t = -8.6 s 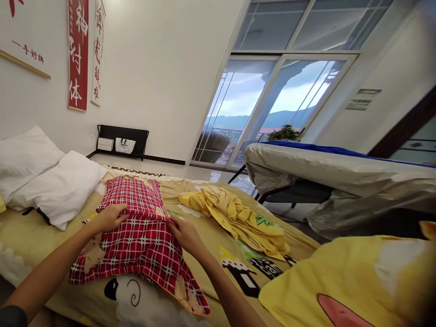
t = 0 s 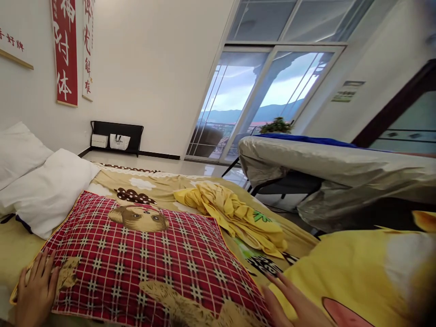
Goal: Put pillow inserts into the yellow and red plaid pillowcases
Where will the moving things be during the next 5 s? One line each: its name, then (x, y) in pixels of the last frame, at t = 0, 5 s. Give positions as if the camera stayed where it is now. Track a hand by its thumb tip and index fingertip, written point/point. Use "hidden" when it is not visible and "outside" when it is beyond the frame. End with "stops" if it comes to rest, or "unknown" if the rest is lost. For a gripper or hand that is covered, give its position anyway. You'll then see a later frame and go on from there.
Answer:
red plaid pillow: (146, 263) (389, 221)
left hand: (55, 273)/(56, 252) (80, 231)/(79, 232)
right hand: (261, 284)/(259, 267) outside

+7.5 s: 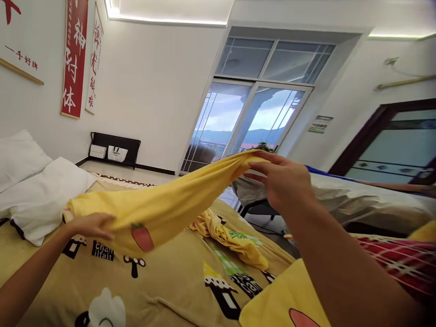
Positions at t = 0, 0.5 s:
yellow rabbit-print pillowcase: (160, 207) (156, 236)
left hand: (111, 233)/(117, 219) (151, 196)/(146, 170)
right hand: (243, 163)/(248, 154) (186, 159)/(179, 146)

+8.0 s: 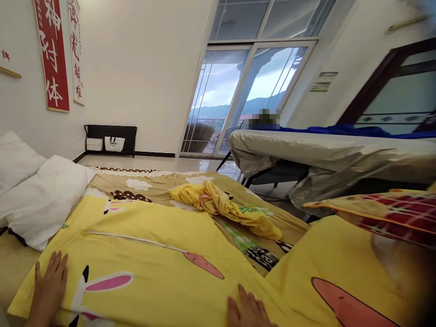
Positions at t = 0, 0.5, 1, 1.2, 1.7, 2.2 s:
yellow rabbit-print pillowcase: (150, 263) (145, 253) stops
left hand: (66, 268)/(70, 253) (116, 294)/(122, 272) (114, 270)/(122, 247) (138, 232)/(142, 223) (95, 212)/(93, 205) (116, 212)/(113, 205)

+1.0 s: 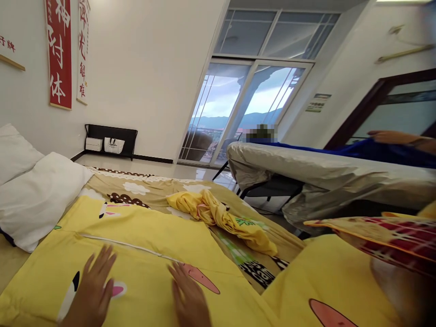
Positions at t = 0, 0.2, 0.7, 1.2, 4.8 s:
left hand: (105, 276)/(115, 253) (132, 237)/(136, 227) (90, 213)/(87, 206) (111, 214)/(108, 206) (117, 154)/(124, 154)

